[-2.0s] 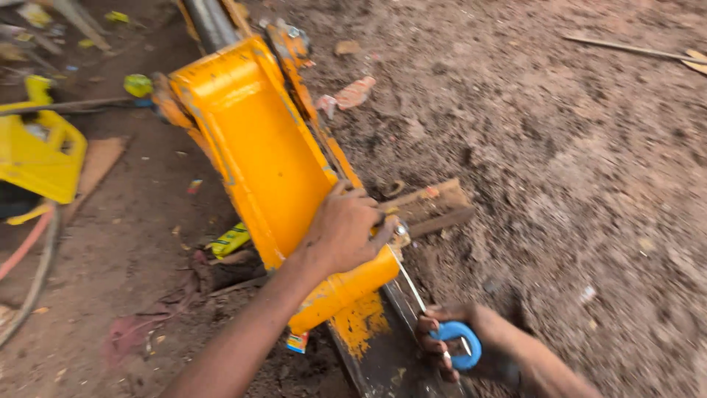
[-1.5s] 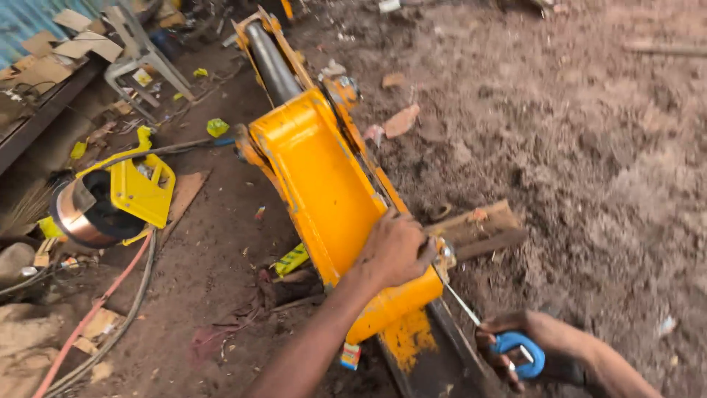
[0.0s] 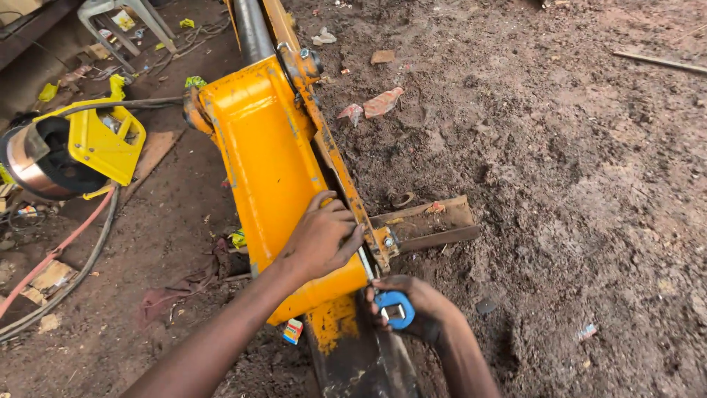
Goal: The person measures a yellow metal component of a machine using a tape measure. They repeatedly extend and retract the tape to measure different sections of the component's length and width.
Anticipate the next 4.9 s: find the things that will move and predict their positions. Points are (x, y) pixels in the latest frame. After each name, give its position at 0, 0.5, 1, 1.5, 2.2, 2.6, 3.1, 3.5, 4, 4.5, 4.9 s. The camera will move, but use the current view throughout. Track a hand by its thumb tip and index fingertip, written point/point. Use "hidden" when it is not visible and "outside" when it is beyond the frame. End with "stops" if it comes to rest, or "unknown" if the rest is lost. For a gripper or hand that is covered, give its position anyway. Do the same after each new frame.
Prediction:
blue and white tape measure: (393, 310) (393, 305) (392, 301) (392, 296) (398, 291) (403, 289) (395, 295) (393, 293) (395, 295) stops
left hand: (362, 227)/(350, 237) (362, 237)/(348, 246) (356, 229)/(342, 242) (355, 219)/(349, 223) (366, 210)/(356, 220) (368, 216)/(357, 222) (366, 219)/(356, 225) (368, 219)/(352, 228) (367, 222)/(349, 234) (363, 217)/(353, 227) (352, 210)/(346, 229)
right hand: (374, 279)/(370, 294) (372, 254)/(361, 271) (370, 232)/(357, 248) (386, 270)/(363, 288) (384, 269)/(371, 287) (380, 269)/(368, 288) (378, 267)/(371, 287) (379, 279)/(377, 275) (387, 278)/(382, 276) (383, 282)/(381, 274) (383, 286)/(381, 279)

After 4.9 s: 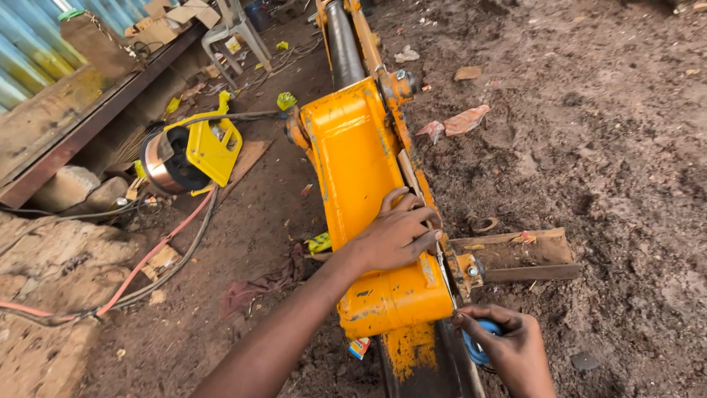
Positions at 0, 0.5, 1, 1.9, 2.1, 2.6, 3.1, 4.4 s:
left hand: (439, 236)/(429, 255) (443, 237)/(429, 256) (445, 237)/(432, 253) (442, 232)/(438, 256) (444, 234)/(440, 251) (435, 248)/(440, 250) (437, 243)/(445, 248) (433, 237)/(433, 246)

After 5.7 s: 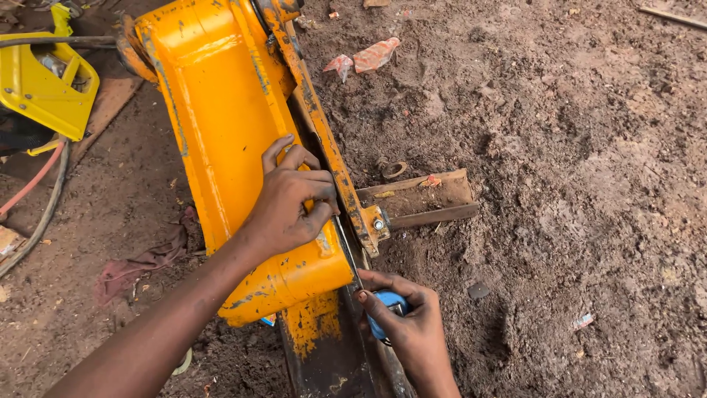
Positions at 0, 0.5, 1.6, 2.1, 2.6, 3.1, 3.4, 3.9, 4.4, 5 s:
blue and white tape measure: (387, 315) (385, 316) (385, 315) (382, 313) (390, 328) (320, 351) (280, 377) outside outside (222, 369)
left hand: (320, 206)/(329, 214) (320, 208)/(326, 216) (320, 208)/(327, 220) (317, 211)/(324, 222) (330, 213)/(318, 212) (274, 280)/(265, 269) (212, 292)/(227, 283) (140, 332)/(163, 326) (157, 302)/(178, 302) (199, 269)/(211, 258)
right hand: (360, 297)/(359, 275) (360, 300)/(356, 278) (363, 300)/(358, 279) (361, 294)/(357, 281) (365, 309)/(364, 289) (299, 341)/(303, 320) (276, 359)/(283, 330) (176, 396)/outside (196, 373)/(178, 389) (236, 335)/(219, 338)

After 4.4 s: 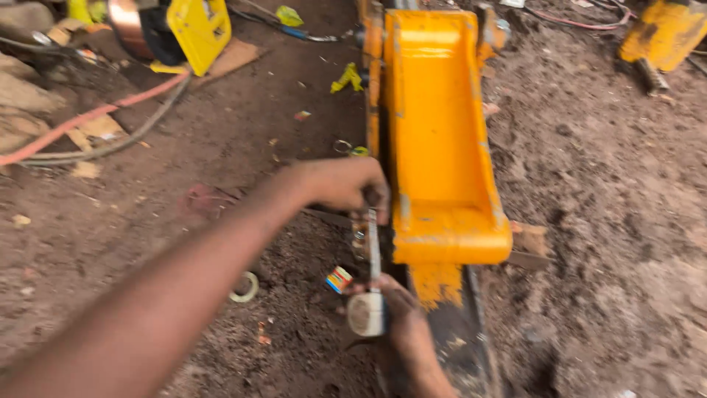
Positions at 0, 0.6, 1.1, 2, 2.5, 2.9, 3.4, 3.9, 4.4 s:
blue and white tape measure: (367, 314) (372, 290) (370, 295) (384, 304) (381, 303) (381, 304) (382, 302) (385, 304) (385, 311)
left hand: (363, 215)/(381, 220) (376, 207)/(387, 202) (384, 207)/(384, 206) (387, 209)/(391, 206) (388, 204)/(391, 206) stops
right hand: (381, 278)/(363, 285) (394, 267)/(376, 266) (398, 273)/(377, 269) (406, 277)/(389, 277) (404, 276)/(388, 276) (406, 275)/(389, 276) (406, 274)/(388, 274) (407, 277)/(387, 280) (410, 285)/(394, 283)

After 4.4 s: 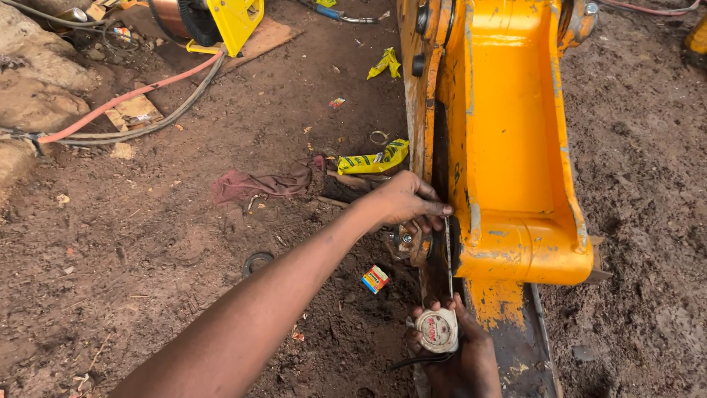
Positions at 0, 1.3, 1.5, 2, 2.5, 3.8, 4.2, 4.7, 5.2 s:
blue and white tape measure: (436, 329) (438, 355) (474, 333) (597, 120) (622, 24) (612, 24) (612, 29) (611, 31) (626, 23)
left hand: (448, 212)/(441, 218) (420, 225)/(396, 232) (410, 196)/(403, 208) (476, 34)/(465, 56) (435, 8)/(429, 19) (430, 4)/(426, 12) (430, 7)/(427, 14) (431, 7)/(431, 7) (444, 4)/(440, 11)
right hand: (464, 303)/(446, 299) (438, 304)/(428, 308) (464, 278)/(452, 290) (574, 96)/(553, 109) (598, 7)/(595, 12) (588, 8)/(589, 15) (587, 12)/(589, 19) (589, 12)/(588, 23) (600, 12)/(600, 17)

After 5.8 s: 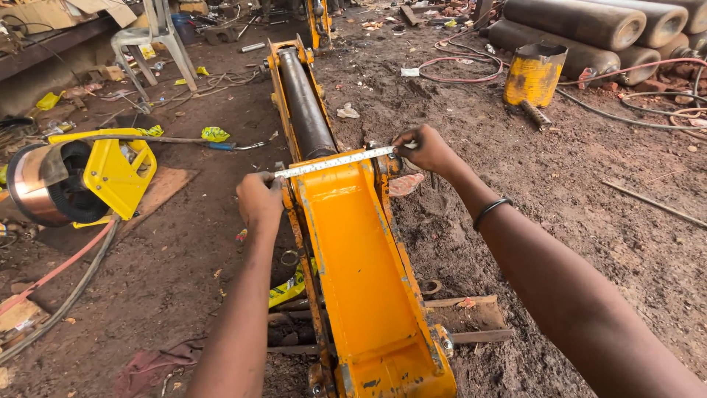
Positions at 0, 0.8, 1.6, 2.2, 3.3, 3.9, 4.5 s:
left hand: (280, 179)/(274, 177) (282, 182)/(274, 183) (283, 183)/(276, 183) (279, 180)/(274, 178) (272, 180)/(265, 165) (278, 177)/(275, 174) (281, 176)/(277, 176)

